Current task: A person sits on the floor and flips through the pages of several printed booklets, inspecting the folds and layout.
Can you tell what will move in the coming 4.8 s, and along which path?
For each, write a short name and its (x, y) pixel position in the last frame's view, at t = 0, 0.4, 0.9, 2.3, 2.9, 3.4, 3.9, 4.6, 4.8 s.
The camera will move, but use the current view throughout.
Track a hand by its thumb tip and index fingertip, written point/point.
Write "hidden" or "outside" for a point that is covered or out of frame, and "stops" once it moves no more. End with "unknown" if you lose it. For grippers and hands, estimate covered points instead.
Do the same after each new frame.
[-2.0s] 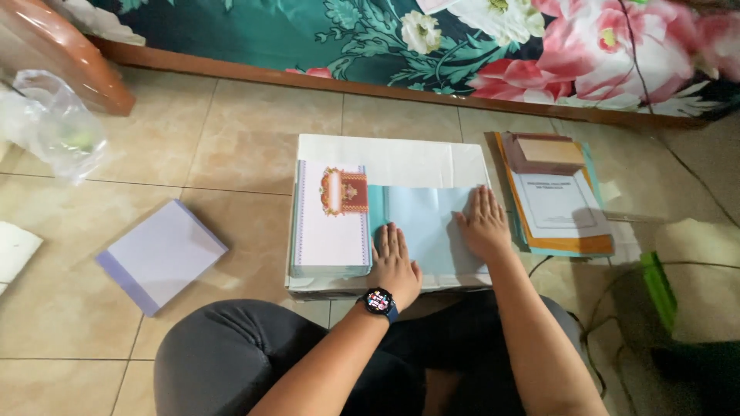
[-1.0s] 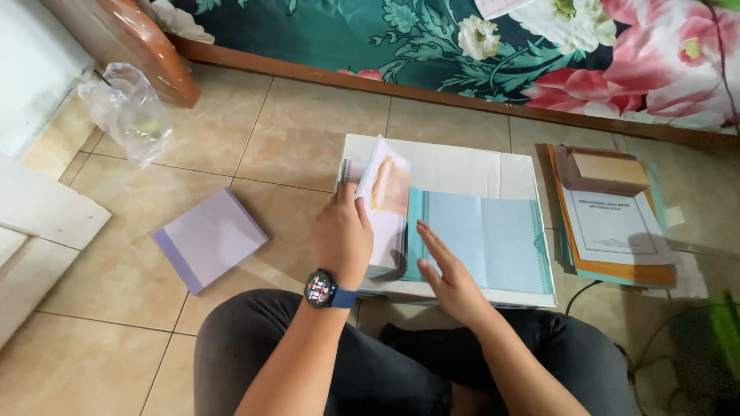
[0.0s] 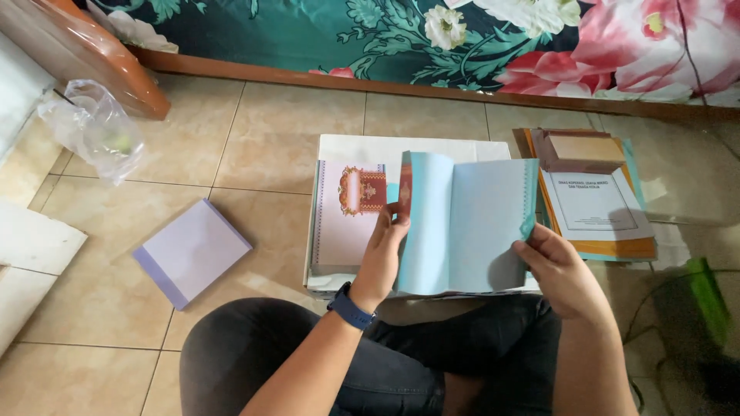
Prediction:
folded card with ornate red crest and teal interior: (462, 223) (498, 219) (461, 228) (454, 234) stops
folded card with ornate red crest and teal interior: (348, 214) (348, 214) (348, 214) (348, 214) (348, 214) (348, 214) (321, 183) (434, 187) (434, 199)
left hand: (406, 228)/(408, 208) (419, 228)/(410, 222) (446, 263)/(455, 242) (437, 272)/(436, 243) (436, 270)/(422, 235) (428, 265)/(415, 263) (291, 187)/(261, 180) (420, 246)/(407, 220) (443, 258)/(448, 244)
right hand: (518, 241)/(507, 227) (574, 233)/(566, 225) (521, 237)/(527, 224) (442, 221)/(452, 194) (472, 230)/(495, 208) (439, 232)/(450, 212) (404, 239)/(410, 218) (452, 244)/(444, 213) (451, 256)/(458, 231)

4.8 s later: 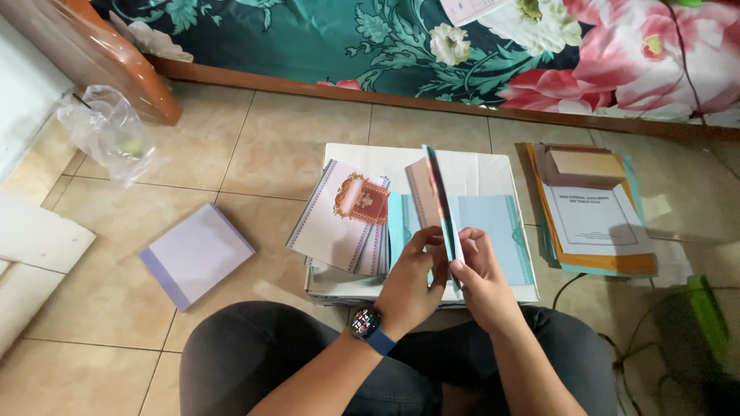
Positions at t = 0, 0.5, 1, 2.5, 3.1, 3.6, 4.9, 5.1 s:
folded card with ornate red crest and teal interior: (437, 208) (476, 219) (500, 225) (428, 248) stops
folded card with ornate red crest and teal interior: (339, 216) (339, 216) (339, 216) (339, 216) (339, 216) (339, 216) (449, 207) (441, 210)
left hand: (445, 265)/(450, 251) (446, 254)/(448, 258) (440, 224)/(400, 213) (435, 284)/(431, 253) (443, 285)/(429, 251) (443, 286)/(430, 252) (417, 239)/(404, 211) (452, 254)/(442, 223)
right hand: (453, 263)/(461, 240) (480, 256)/(484, 235) (540, 249)/(545, 239) (461, 252)/(463, 225) (448, 248)/(452, 221) (468, 255)/(492, 233) (467, 248)/(469, 217) (459, 262)/(451, 229)

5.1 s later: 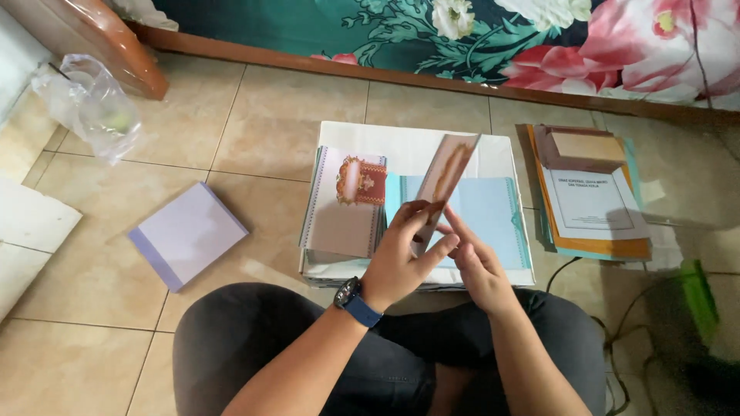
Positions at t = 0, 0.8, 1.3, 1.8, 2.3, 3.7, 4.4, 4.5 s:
folded card with ornate red crest and teal interior: (443, 191) (498, 199) (459, 221) stops
folded card with ornate red crest and teal interior: (345, 202) (345, 202) (345, 202) (345, 202) (345, 202) (343, 204) (351, 188) (366, 187)
left hand: (453, 237)/(443, 204) (412, 215)/(396, 188) (445, 266)/(437, 233) (439, 263)/(427, 234) (435, 260)/(425, 237) (382, 243)/(349, 211) (343, 214)/(343, 195) (327, 211)/(331, 185)
right hand: (460, 244)/(452, 210) (562, 233)/(565, 206) (513, 243)/(522, 226) (492, 251)/(515, 219) (448, 223)/(452, 194) (458, 258)/(474, 238) (459, 259)/(476, 235) (452, 260)/(471, 231)

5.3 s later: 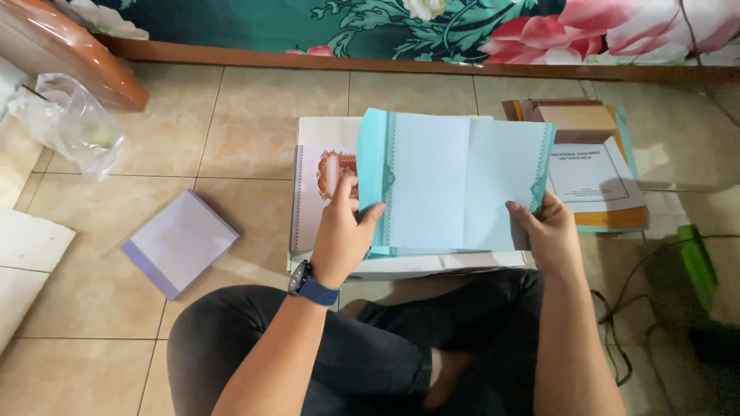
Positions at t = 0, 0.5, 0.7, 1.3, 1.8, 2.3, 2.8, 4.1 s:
folded card with ornate red crest and teal interior: (460, 183) (447, 210) stops
left hand: (381, 206)/(364, 188) (427, 242)/(422, 220) (430, 242)/(400, 216) (418, 241)/(408, 213) (418, 242)/(406, 213) (417, 243)/(405, 212) (417, 243)/(394, 213) (312, 207)/(283, 193)
right hand: (508, 203)/(514, 195) (490, 218)/(510, 206) (490, 216)/(505, 210) (450, 240)/(448, 212) (428, 213)/(439, 185) (412, 197)/(426, 167) (427, 197)/(441, 171) (427, 220)/(437, 201)

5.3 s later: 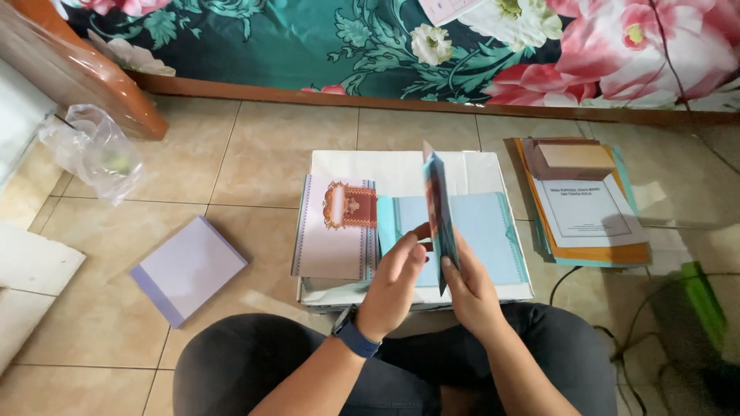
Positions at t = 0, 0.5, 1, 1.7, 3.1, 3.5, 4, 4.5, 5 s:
folded card with ornate red crest and teal interior: (437, 217) (455, 219) (468, 214) (446, 238) (432, 247) stops
folded card with ornate red crest and teal interior: (333, 228) (333, 228) (333, 228) (333, 228) (333, 228) (333, 228) (337, 234) (410, 221) (427, 230)
left hand: (424, 247)/(438, 224) (383, 216)/(375, 198) (389, 231)/(375, 195) (441, 284)/(430, 249) (435, 283)/(426, 252) (436, 284)/(432, 256) (328, 246)/(296, 236) (373, 224)/(356, 198) (432, 248)/(439, 239)
right hand: (446, 261)/(444, 224) (529, 240)/(526, 230) (540, 237)/(539, 234) (509, 249)/(521, 241) (436, 221)/(446, 195) (467, 224)/(497, 208) (409, 254)/(415, 222) (438, 263)/(438, 233) (423, 281)/(443, 219)

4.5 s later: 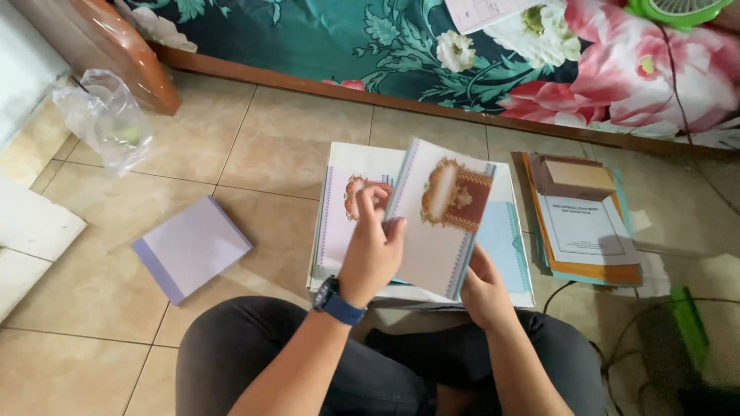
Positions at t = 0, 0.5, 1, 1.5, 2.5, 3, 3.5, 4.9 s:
folded card with ornate red crest and teal interior: (439, 217) (458, 227) (485, 227) (496, 228) (463, 241) stops
folded card with ornate red crest and teal interior: (350, 220) (350, 220) (350, 220) (350, 220) (350, 220) (350, 220) (350, 220) (406, 210)
left hand: (401, 216)/(388, 189) (460, 246)/(463, 239) (457, 237)/(439, 252) (419, 221)/(426, 205) (448, 284)/(437, 248) (449, 284)/(430, 249) (442, 282)/(427, 247) (372, 204)/(355, 186)
right hand: (455, 263)/(456, 233) (444, 278)/(468, 219) (511, 264)/(508, 247) (557, 260)/(548, 257) (511, 260)/(519, 254) (483, 253)/(502, 230) (445, 259)/(455, 232) (469, 275)/(459, 257)

